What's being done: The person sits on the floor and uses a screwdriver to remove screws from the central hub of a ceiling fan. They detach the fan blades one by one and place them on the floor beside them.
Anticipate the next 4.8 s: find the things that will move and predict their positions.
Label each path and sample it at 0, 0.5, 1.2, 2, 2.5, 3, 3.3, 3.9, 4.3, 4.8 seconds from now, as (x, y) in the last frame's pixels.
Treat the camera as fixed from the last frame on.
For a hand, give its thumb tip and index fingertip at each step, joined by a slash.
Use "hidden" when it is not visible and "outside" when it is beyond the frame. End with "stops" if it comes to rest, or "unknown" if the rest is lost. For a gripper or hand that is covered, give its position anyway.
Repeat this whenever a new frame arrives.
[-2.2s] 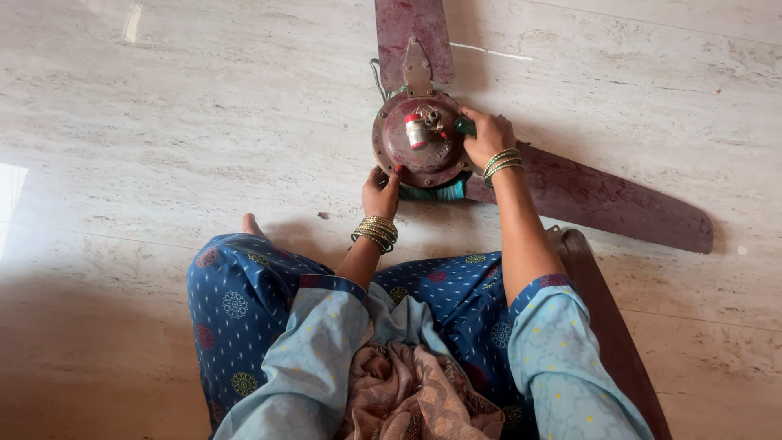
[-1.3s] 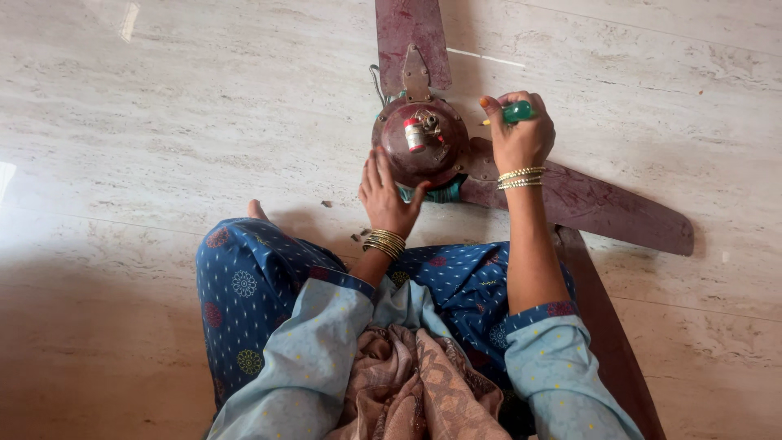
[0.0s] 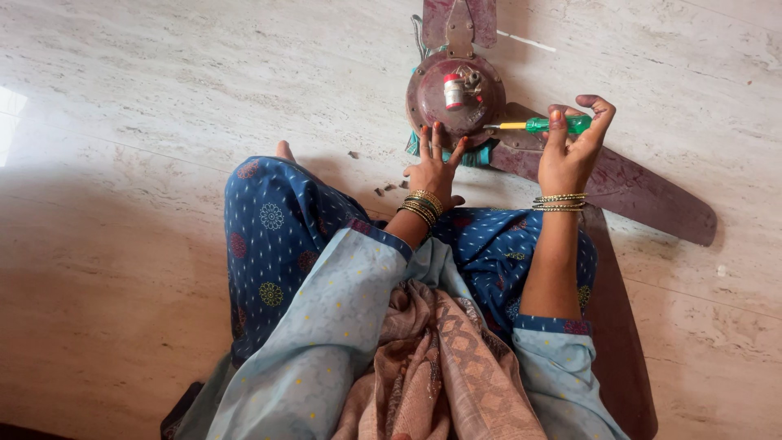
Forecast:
green-handled screwdriver: (538, 125) (540, 129) (533, 119) (533, 114) (524, 111) (534, 110) (531, 114) (536, 112) (554, 112) (550, 106)
left hand: (462, 204)/(466, 137) (460, 203)/(464, 136) (461, 202)/(465, 135) (460, 204)/(464, 135) (461, 202)/(467, 134) (460, 204)/(465, 136) (476, 188)/(471, 123) (533, 128)/(536, 106) (533, 120)/(534, 109) (535, 120)/(539, 104)
right hand: (556, 106)/(581, 102) (557, 116)/(574, 104) (544, 91)/(565, 89) (554, 83)/(558, 85) (563, 57)/(540, 81) (573, 66)/(558, 63) (544, 79)/(550, 47) (558, 80)/(556, 71) (547, 93)/(561, 83) (547, 98)/(565, 86)

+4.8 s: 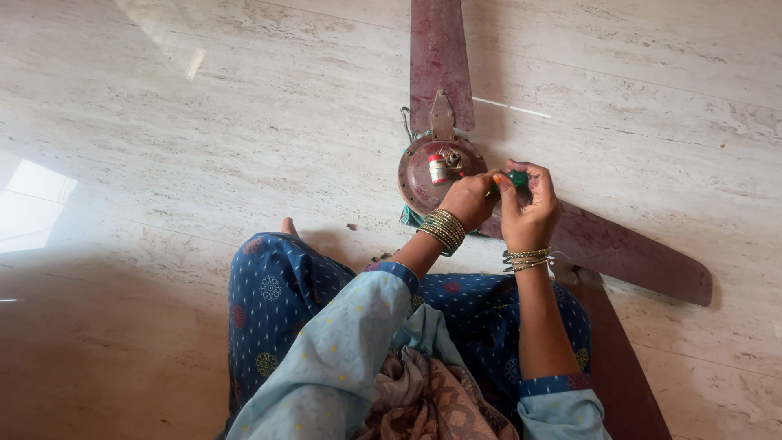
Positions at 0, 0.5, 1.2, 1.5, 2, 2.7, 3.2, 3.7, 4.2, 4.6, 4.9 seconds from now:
green-handled screwdriver: (508, 181) (501, 183) (505, 182) (506, 180) (501, 176) (489, 178) (501, 175) (499, 176) (504, 176) (504, 176) (410, 154)
left hand: (500, 193)/(502, 179) (502, 190)/(499, 182) (503, 190)/(502, 178) (502, 191)/(506, 174) (503, 183)/(497, 176) (490, 187)/(489, 171) (500, 180)/(497, 169) (506, 183)/(497, 169) (506, 184)/(500, 170) (512, 183)/(506, 168) (422, 159)/(425, 147)
right hand: (501, 176)/(515, 166) (503, 178)/(511, 160) (502, 178)/(514, 161) (504, 177)/(515, 158) (503, 174)/(513, 152) (491, 174)/(500, 152) (503, 171)/(516, 152) (502, 169)/(514, 152) (508, 166)/(521, 153) (505, 175)/(526, 148) (513, 176)/(511, 175)

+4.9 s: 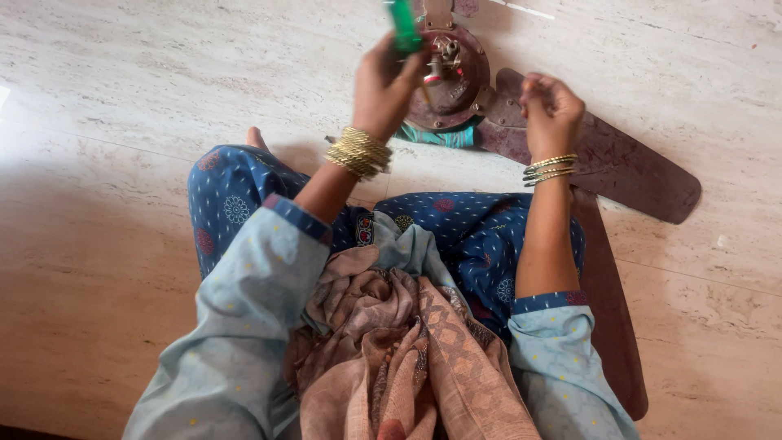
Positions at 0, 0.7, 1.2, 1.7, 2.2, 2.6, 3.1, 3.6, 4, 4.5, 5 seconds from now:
green-handled screwdriver: (409, 46) (364, 119) (366, 124) (380, 106) (395, 120) (380, 108) (365, 101) (370, 112) (477, 146) (479, 162) (383, 142)
maroon fan blade: (596, 156) (596, 156) (596, 156) (596, 156) (596, 156) (596, 156) (596, 156) (596, 156) (586, 143) (596, 178) (601, 289)
small metal screw: (480, 110) (483, 109) (480, 111) (481, 106) (483, 106) (552, 106) (438, 163) (422, 166) stops
left hand: (425, 53)/(428, 37) (368, 100)/(372, 107) (371, 106)/(374, 114) (388, 108)/(380, 108) (407, 119)/(401, 115) (389, 113)/(382, 117) (377, 103)/(375, 107) (394, 111)/(386, 120) (488, 155)/(479, 154) (488, 173)/(483, 164) (400, 130)/(404, 124)
right hand: (528, 82)/(524, 82) (485, 109)/(483, 104) (483, 112)/(484, 107) (479, 103)/(485, 102) (488, 106)/(484, 103) (550, 111)/(556, 105) (437, 164)/(439, 158) (453, 136)/(460, 126) (543, 86)/(549, 77) (555, 115)/(555, 115) (612, 212)/(613, 214)

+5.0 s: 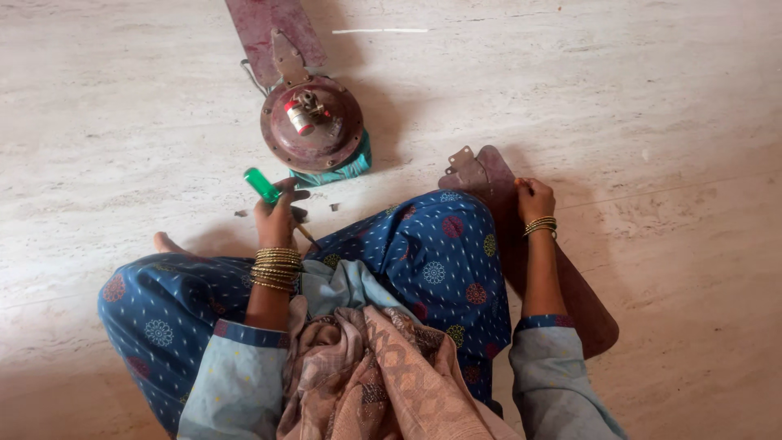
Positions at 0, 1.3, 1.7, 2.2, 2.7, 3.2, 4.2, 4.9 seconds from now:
green-handled screwdriver: (279, 205) (266, 209) (358, 143) (373, 148) (377, 147) (397, 142) (391, 125) (386, 120)
maroon ceiling fan motor hub: (312, 123) (312, 123) (312, 123) (289, 136) (294, 130) (293, 128) (302, 122) (284, 127)
maroon fan blade: (538, 251) (515, 262) stops
teal cloth: (342, 169) (342, 169) (342, 169) (342, 169) (331, 175) (300, 188) (267, 152) (242, 156)
left hand: (289, 189)/(293, 181) (299, 202)/(296, 192) (296, 198)/(252, 172) (342, 174)/(268, 143) (345, 175)/(275, 133) (294, 183)/(229, 128) (317, 182)/(256, 115) (343, 195)/(311, 156)
right hand: (517, 178)/(520, 179) (308, 221)/(277, 193) (368, 167)/(365, 148) (360, 155)/(352, 156) (362, 158)/(358, 159) (381, 146)/(377, 147) (387, 140)/(384, 148) (390, 136)/(405, 128)

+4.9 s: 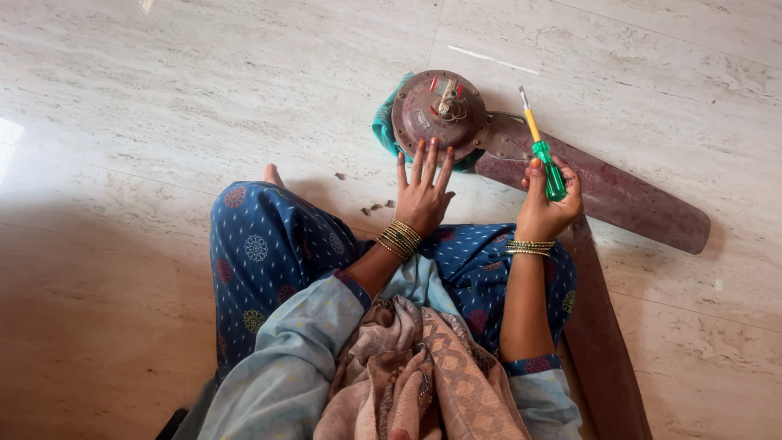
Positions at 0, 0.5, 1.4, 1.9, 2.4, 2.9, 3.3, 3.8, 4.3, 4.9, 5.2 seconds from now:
green-handled screwdriver: (539, 145) (562, 164) (556, 164) (532, 139) (521, 134) (524, 136) (523, 140) (518, 140) stops
left hand: (454, 194)/(450, 149) (460, 176)/(469, 152) (454, 183)/(466, 157) (451, 188)/(465, 160) (449, 189)/(465, 158) (441, 185)/(457, 150) (443, 202)/(437, 150) stops
right hand: (537, 160)/(552, 159) (578, 160)/(596, 160) (624, 153)/(617, 142) (619, 108)/(582, 131) (581, 95)/(556, 114) (540, 114)/(570, 116) (538, 122)/(559, 120) (530, 124)/(549, 121) (526, 125)/(543, 123) (525, 124)/(543, 122) (524, 123)/(551, 115)

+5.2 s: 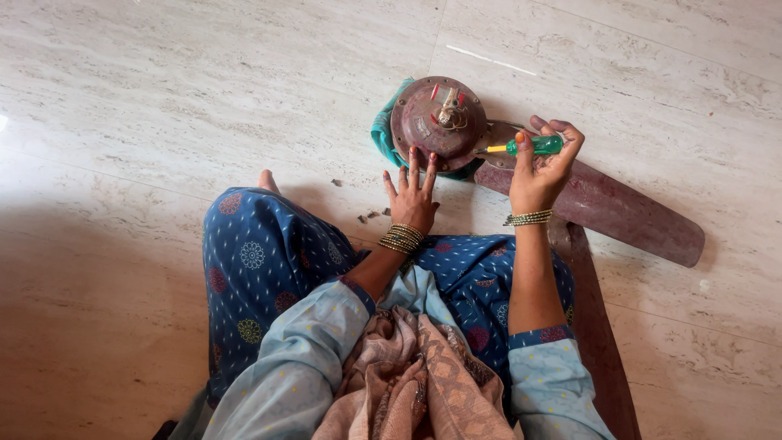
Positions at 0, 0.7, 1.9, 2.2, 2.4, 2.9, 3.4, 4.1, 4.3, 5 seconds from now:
right hand: (523, 133)/(550, 125) (530, 130)/(544, 118) (541, 130)/(546, 118) (520, 130)/(528, 122) (527, 130)/(536, 120) (544, 132)/(546, 119) (525, 130)/(538, 117) (534, 130)/(541, 114) (523, 131)/(537, 117) (527, 132)/(551, 116)

